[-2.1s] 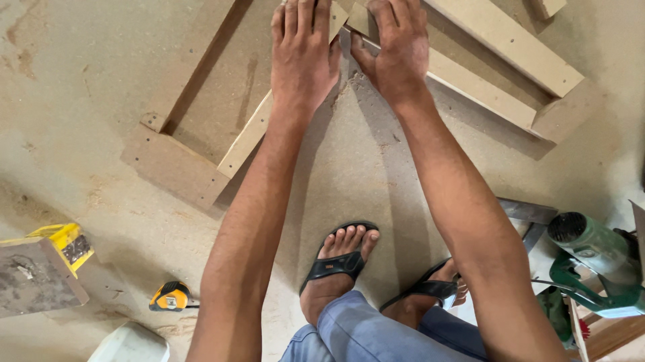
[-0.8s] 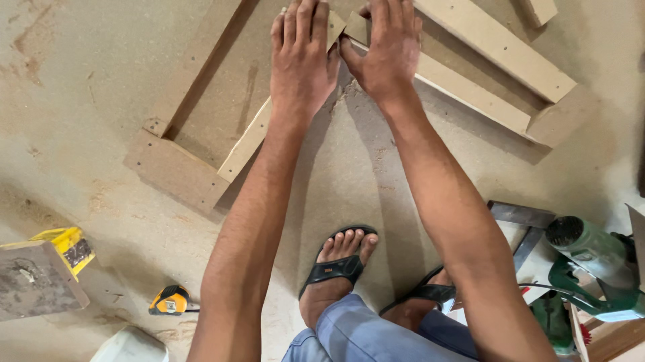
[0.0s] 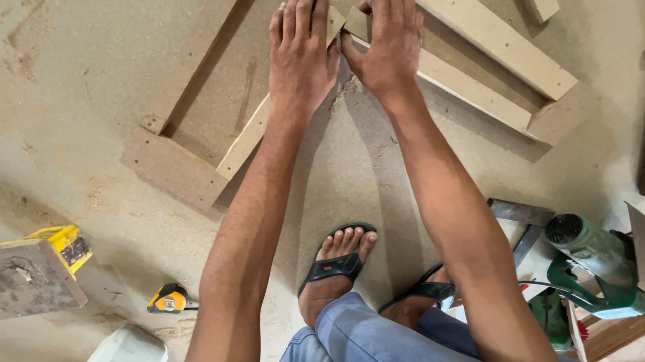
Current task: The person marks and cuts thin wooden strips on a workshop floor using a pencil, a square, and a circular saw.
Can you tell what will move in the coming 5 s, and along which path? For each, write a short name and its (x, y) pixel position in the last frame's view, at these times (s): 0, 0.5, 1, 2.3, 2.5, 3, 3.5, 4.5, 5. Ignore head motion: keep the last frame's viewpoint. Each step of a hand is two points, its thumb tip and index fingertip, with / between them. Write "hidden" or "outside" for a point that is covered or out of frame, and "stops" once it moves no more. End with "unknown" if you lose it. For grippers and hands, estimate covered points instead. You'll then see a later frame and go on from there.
thin light wooden strip: (441, 72) (439, 75) (430, 87) (444, 75) stops
right hand: (343, 39)/(369, 3) (348, 39)/(361, 3) (346, 35)/(359, 7) (349, 39)/(354, 0) (348, 39)/(357, 2) (351, 41)/(357, 4) (348, 41)/outside (348, 42)/(360, 12) (350, 39)/(360, 11)

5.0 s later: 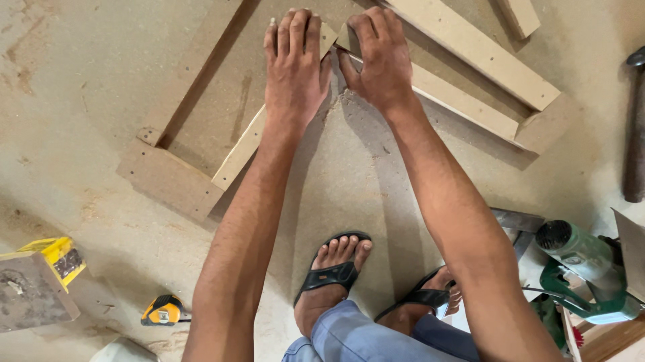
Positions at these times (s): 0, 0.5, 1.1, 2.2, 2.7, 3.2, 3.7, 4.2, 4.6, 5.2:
thin light wooden strip: (431, 85) (426, 85) (437, 83) (436, 82) (429, 80) (443, 84) (436, 81) (441, 84) (445, 85) (439, 82)
right hand: (341, 52)/(351, 25) (340, 53)/(350, 24) (340, 50)/(355, 19) (379, 71)/(395, 44) (398, 52)/(403, 36) (372, 68)/(384, 40) (364, 67)/(378, 26) (369, 59)/(365, 25) stops

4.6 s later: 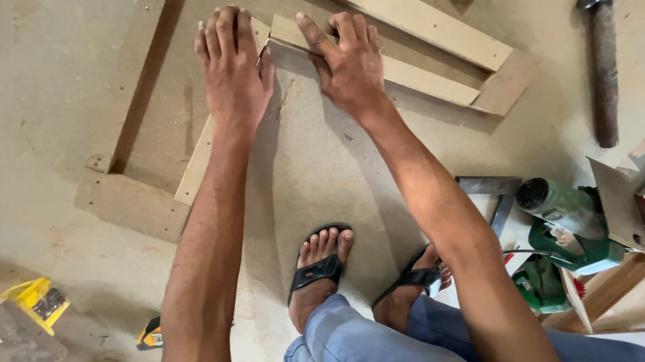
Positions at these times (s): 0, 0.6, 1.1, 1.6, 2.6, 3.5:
thin light wooden strip: (377, 65) (372, 64) (362, 73) (379, 95) outside outside
left hand: (266, 56)/(240, 12) (266, 52)/(237, 10) (267, 50)/(236, 10) (270, 50)/(241, 8) (277, 32)/outside (535, 162)/(519, 162)
right hand: (310, 56)/(298, 19) (308, 54)/(293, 16) (322, 33)/(322, 23) (323, 87)/(336, 60) outside (611, 227)/(593, 223)

